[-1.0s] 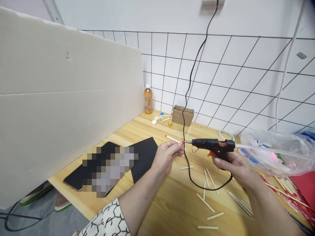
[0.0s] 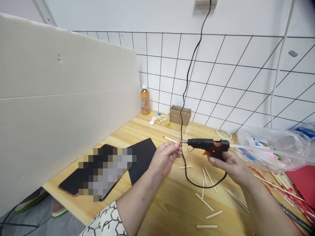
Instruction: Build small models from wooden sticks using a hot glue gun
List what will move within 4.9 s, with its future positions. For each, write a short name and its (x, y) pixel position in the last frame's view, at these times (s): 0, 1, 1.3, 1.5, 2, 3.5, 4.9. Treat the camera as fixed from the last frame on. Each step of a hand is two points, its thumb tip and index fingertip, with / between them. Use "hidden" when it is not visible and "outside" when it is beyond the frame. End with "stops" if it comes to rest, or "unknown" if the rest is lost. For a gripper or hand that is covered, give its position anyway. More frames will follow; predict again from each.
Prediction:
black hot glue gun: (209, 146) (210, 148) (209, 149) (211, 146) (211, 143) (204, 140) (204, 140)
wooden stick with red tips: (172, 140) (172, 140) (172, 140) (172, 140) (173, 140) (195, 167) (203, 166)
left hand: (180, 144)/(180, 146) (181, 144)/(180, 147) (180, 144)/(180, 146) (180, 144)/(180, 146) (182, 145)/(180, 147) (201, 177)/(196, 179) (200, 170)/(199, 178)
right hand: (209, 159)/(203, 150) (210, 159)/(203, 152) (209, 161)/(203, 153) (210, 157)/(204, 150) (213, 149)/(211, 145) (185, 154)/(191, 158) (205, 154)/(203, 157)

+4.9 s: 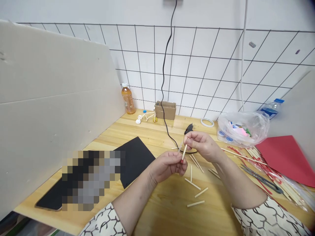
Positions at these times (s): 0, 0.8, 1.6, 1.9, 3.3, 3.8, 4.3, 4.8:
black hot glue gun: (189, 129) (189, 129) (189, 129) (189, 129) (190, 130) (200, 125) (195, 131) (194, 133)
wooden stick with red tips: (185, 152) (208, 176) (202, 175) (202, 171) (178, 164) stops
left hand: (183, 156)/(184, 164) (197, 174)/(191, 173) (191, 166)/(187, 169) (182, 153)/(178, 157) (180, 157)/(177, 155) (176, 160)/(180, 158) (173, 162)/(177, 165) (172, 162)/(176, 164)
right hand: (186, 141)/(186, 144) (205, 169)/(206, 172) (202, 173)/(201, 177) (203, 171)/(202, 174) (193, 137)/(193, 134) (206, 131)/(204, 128) (202, 134)/(199, 132) (204, 133)/(199, 130)

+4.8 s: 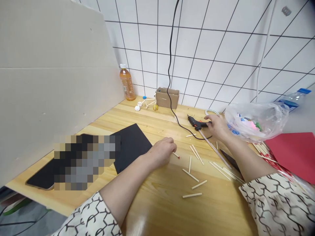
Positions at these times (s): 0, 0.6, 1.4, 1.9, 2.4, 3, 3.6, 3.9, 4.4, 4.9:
short plain wooden stick: (190, 175) (190, 175) (190, 175) (190, 175) (190, 175) (190, 175) (192, 180) (193, 181) stops
short plain wooden stick: (199, 184) (199, 184) (199, 184) (199, 184) (199, 184) (197, 185) (195, 188) (191, 187) (194, 185) (195, 186)
left hand: (170, 152)/(175, 154) (171, 151)/(176, 152) (183, 169)/(192, 169) (182, 171)/(188, 172) (180, 166)/(184, 169) (182, 170)/(183, 174) (185, 175)/(183, 181) (188, 177)/(185, 183) (189, 183)/(184, 186) (187, 185)/(187, 186)
right hand: (208, 124)/(203, 120) (203, 170)/(201, 173) (208, 159)/(206, 161) (203, 162)/(204, 164) (217, 163)/(217, 168) (207, 183)/(204, 187) (200, 196)/(200, 195) (200, 194)/(199, 196) (199, 188)/(200, 190) (201, 172)/(187, 164)

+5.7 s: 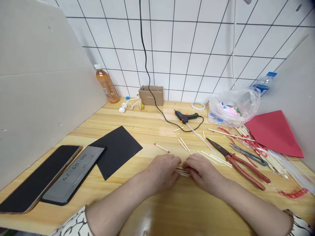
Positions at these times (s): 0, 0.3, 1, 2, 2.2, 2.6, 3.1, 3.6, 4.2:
short plain wooden stick: (182, 172) (183, 171) (182, 173) (181, 174) (181, 174) (175, 174) hidden hidden hidden
short plain wooden stick: (183, 174) (183, 174) (182, 176) (181, 178) (181, 178) (176, 176) hidden hidden hidden
left hand: (176, 173)/(177, 170) (176, 172)/(173, 173) (171, 172)/(171, 174) (172, 173)/(172, 175) (171, 173)/(173, 174) (167, 173)/(170, 175) (172, 174)/(173, 177) (170, 178)/(175, 177) (180, 167)/(180, 171)
right hand: (188, 167)/(184, 172) (189, 177)/(189, 175) (193, 177)/(190, 173) (189, 181)/(187, 179) (190, 181)/(187, 179) (183, 178)/(184, 177) (192, 185)/(181, 179) (190, 185)/(178, 176) (185, 170)/(179, 172)

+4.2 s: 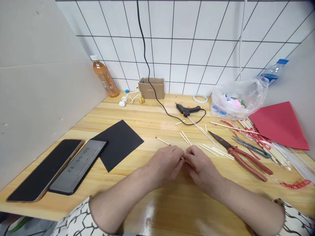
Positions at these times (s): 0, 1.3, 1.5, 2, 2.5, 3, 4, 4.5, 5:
left hand: (182, 159)/(181, 163) (191, 156)/(185, 157) (189, 155)/(184, 156) (182, 156)/(181, 157) (188, 165)/(186, 160) (189, 168)/(187, 163) (185, 161)/(186, 163) (183, 159)/(187, 162) (182, 160)/(186, 162)
right hand: (187, 163)/(180, 165) (181, 161)/(179, 165) (180, 161)/(181, 166) (185, 157)/(182, 160) (193, 153)/(191, 156) (255, 203)/(249, 203) (259, 214)/(253, 207) unknown

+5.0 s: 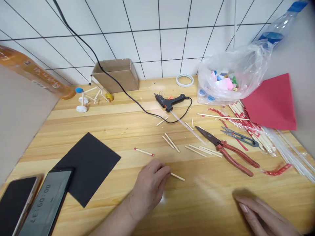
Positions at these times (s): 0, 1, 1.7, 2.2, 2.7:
left hand: (167, 175)/(172, 175) (168, 171)/(169, 167) (165, 166)/(165, 160) (159, 172)/(160, 159) (170, 232)/(172, 228)
right hand: (244, 215)/(238, 201) (243, 213)/(236, 208) (244, 212)/(238, 208) (248, 214)/(240, 208) outside

